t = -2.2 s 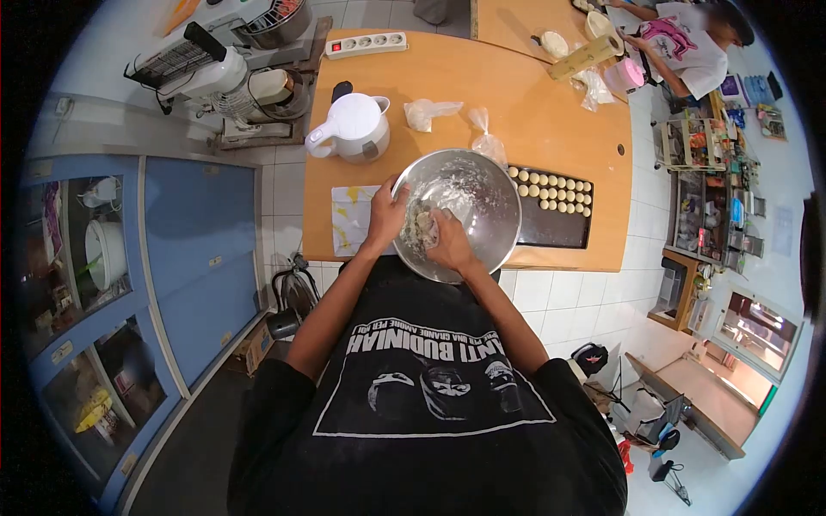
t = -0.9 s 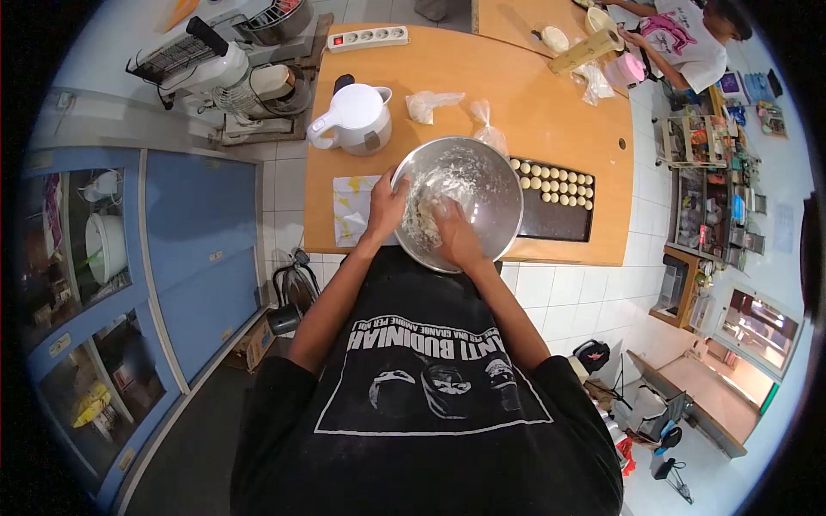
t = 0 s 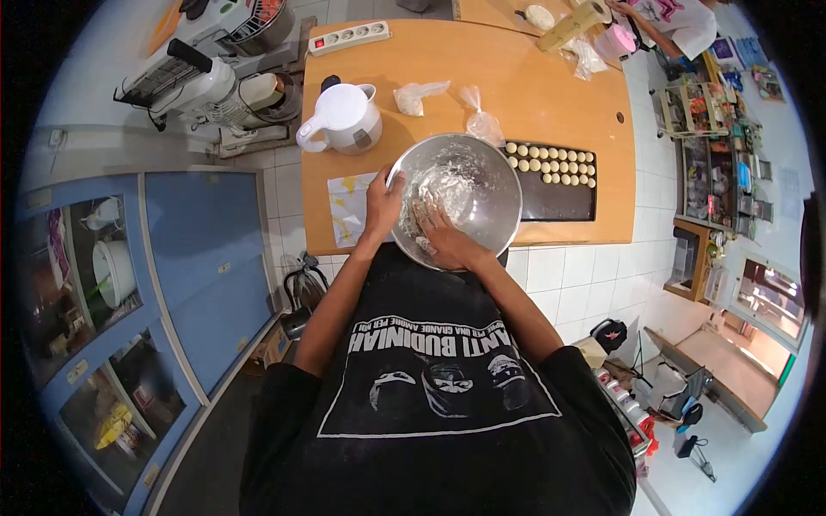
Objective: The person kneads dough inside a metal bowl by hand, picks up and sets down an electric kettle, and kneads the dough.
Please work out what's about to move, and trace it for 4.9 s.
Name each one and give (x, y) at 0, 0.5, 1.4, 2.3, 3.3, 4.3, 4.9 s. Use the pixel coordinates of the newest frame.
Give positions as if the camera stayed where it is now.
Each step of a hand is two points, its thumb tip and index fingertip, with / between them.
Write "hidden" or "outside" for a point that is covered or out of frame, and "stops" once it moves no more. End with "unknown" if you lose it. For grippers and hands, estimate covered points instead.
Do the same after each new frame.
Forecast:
lump of pale dough: (425, 215) (429, 213) (428, 208) (426, 205) (431, 196) stops
right hand: (428, 245)/(417, 207) (436, 231)/(429, 196) (434, 207)/(427, 191) (437, 236)/(421, 195) (432, 226)/(420, 201) (432, 228)/(423, 199) (447, 235)/(438, 201)

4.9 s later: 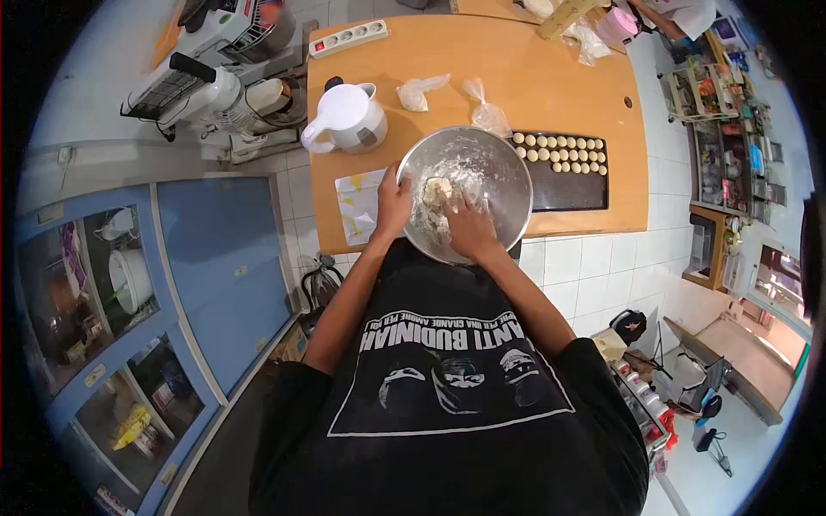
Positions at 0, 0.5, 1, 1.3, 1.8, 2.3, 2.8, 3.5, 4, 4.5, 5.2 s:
white electric kettle: (350, 117) (350, 117) (350, 117) (350, 117) (350, 117) (350, 117) (351, 121) (322, 139) (359, 198) (374, 193) (379, 197)
lump of pale dough: (438, 192) (441, 191) (439, 188) (439, 187) (444, 198) (442, 210) stops
left hand: (409, 175)/(408, 162) (409, 174)/(408, 162) (410, 174)/(406, 159) (412, 173)/(407, 158) (408, 177)/(404, 159) (385, 158)/(388, 153) (324, 114)/(326, 132) (285, 130)/(287, 158) (335, 183)/(318, 204) (369, 179)/(340, 197) (380, 181)/(347, 202)
right hand: (456, 228)/(445, 195) (445, 239)/(434, 208) (444, 217)/(440, 180) (447, 209)/(440, 178) (456, 206)/(452, 179) (472, 218)/(462, 190) (451, 196)/(449, 179) (472, 204)/(464, 185) stops

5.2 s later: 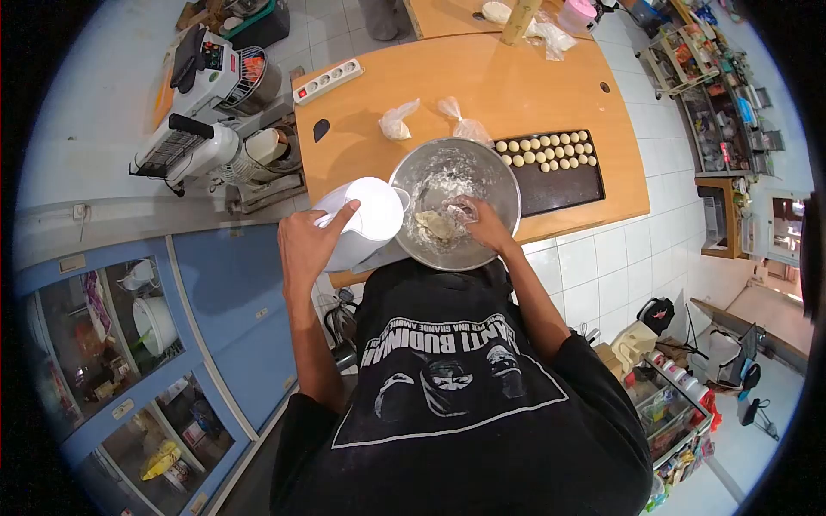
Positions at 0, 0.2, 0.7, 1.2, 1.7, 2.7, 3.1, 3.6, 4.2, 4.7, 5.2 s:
white electric kettle: (361, 221) (362, 223) (353, 221) (336, 204) (315, 150) (335, 166) stops
lump of pale dough: (435, 224) (435, 224) (435, 224) (435, 223) (436, 224) (451, 192) (427, 206) (429, 207) (452, 231) (460, 205) (460, 187)
left hand: (355, 205)/(333, 229) (356, 206)/(332, 231) (344, 206)/(327, 230) (299, 189)/(301, 216) (279, 146)/(291, 166) (303, 174)/(316, 187) (386, 183)/(390, 172) (394, 178)/(396, 158) (407, 175)/(413, 156) (414, 169)/(420, 153) (414, 173)/(420, 154)
right hand: (454, 217)/(449, 204) (453, 216)/(448, 202) (454, 218)/(446, 205) (444, 229)/(437, 210) (445, 234)/(436, 209) (449, 205)/(451, 178) (433, 226)/(421, 197) (427, 218)/(423, 194) (464, 249)/(450, 224) (470, 218)/(455, 198) (473, 204)/(458, 182)

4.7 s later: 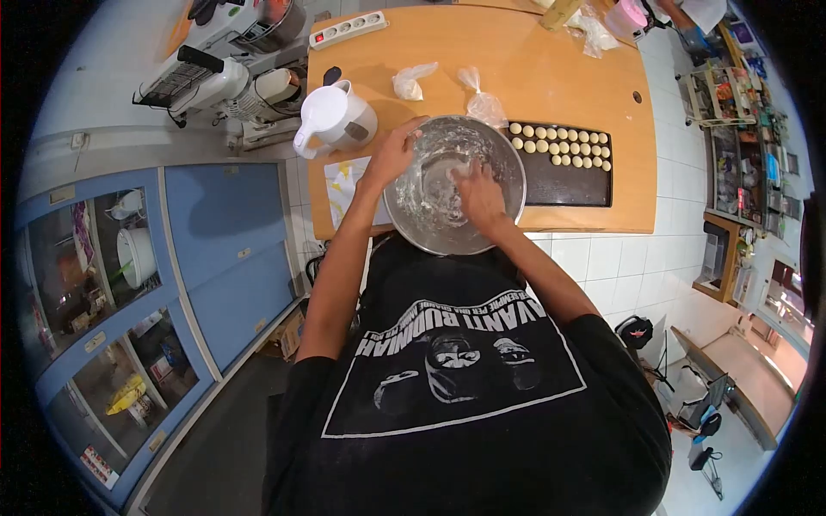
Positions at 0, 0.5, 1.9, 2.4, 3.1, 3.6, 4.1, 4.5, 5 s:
lump of pale dough: (460, 179) (463, 161) (448, 213) (460, 171) (457, 179) (442, 153) (439, 206) (445, 191) (439, 157)
left hand: (416, 134)/(425, 119) (415, 138)/(426, 119) (406, 139)/(416, 118) (403, 135)/(412, 115) (392, 150)/(398, 126) (389, 151)/(392, 125) (398, 149)/(402, 127) (398, 153)/(398, 134) (395, 154)/(395, 134)
right hand: (465, 196)/(454, 171) (472, 182)/(461, 156) (472, 216)/(444, 204) (466, 190)/(455, 166) (474, 201)/(459, 175) (450, 169)/(438, 153) (446, 214)/(442, 193) (466, 203)/(450, 168) (456, 176)/(447, 155)

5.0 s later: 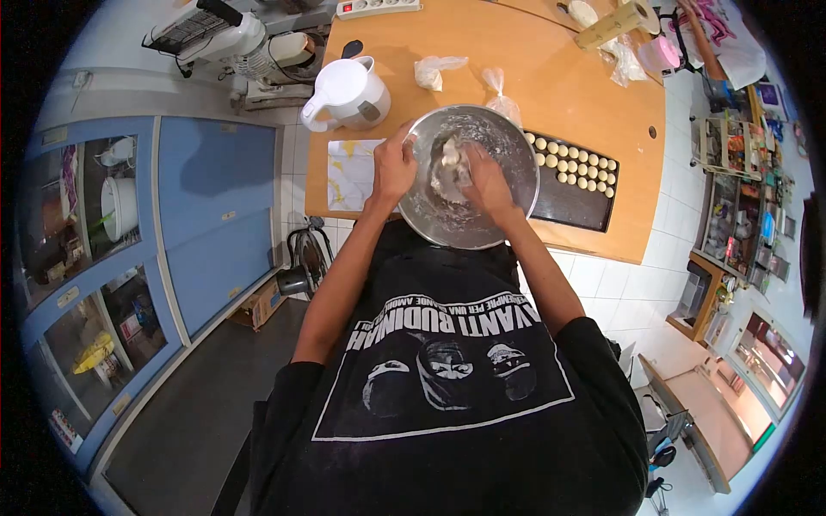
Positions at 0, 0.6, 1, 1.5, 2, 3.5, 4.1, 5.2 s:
lump of pale dough: (452, 155) (479, 187) (448, 201) (464, 168) (449, 209) (438, 156) (471, 178) (490, 168)
right hand: (465, 177)/(460, 154) (493, 203)/(481, 186) (449, 214)/(449, 198) (480, 189)/(471, 152) (464, 221)/(454, 207) (439, 184)/(435, 152) (489, 158)/(469, 149) (480, 151)/(476, 159)

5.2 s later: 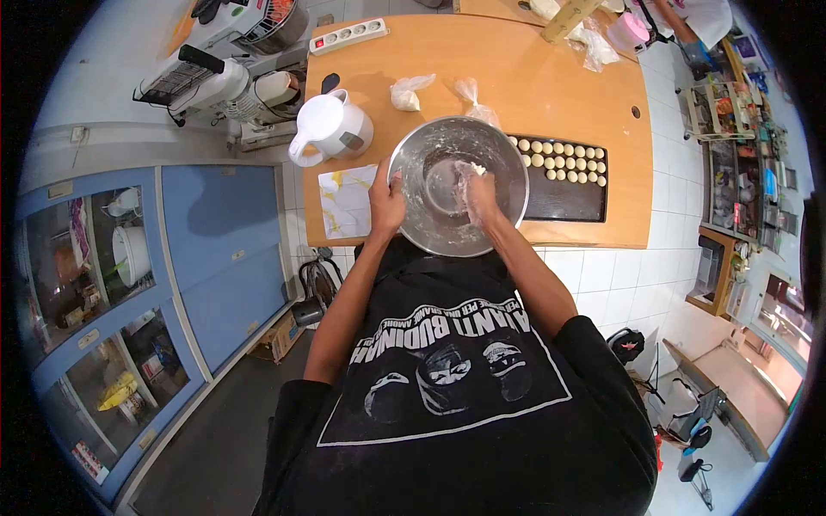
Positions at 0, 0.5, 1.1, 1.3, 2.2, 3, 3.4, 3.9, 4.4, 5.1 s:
lump of pale dough: (472, 178) (452, 191) (457, 183) (456, 182) (438, 169) (438, 218) (432, 194) (456, 195) (450, 203) (428, 196)
right hand: (460, 163)/(458, 171) (455, 173)/(435, 169) (457, 177)/(456, 175) (454, 188)/(461, 164) (434, 182)/(432, 162) (445, 222)/(447, 209) (430, 188)/(423, 189) (449, 179)/(440, 183) (460, 209)/(459, 182) (439, 195)/(438, 177)

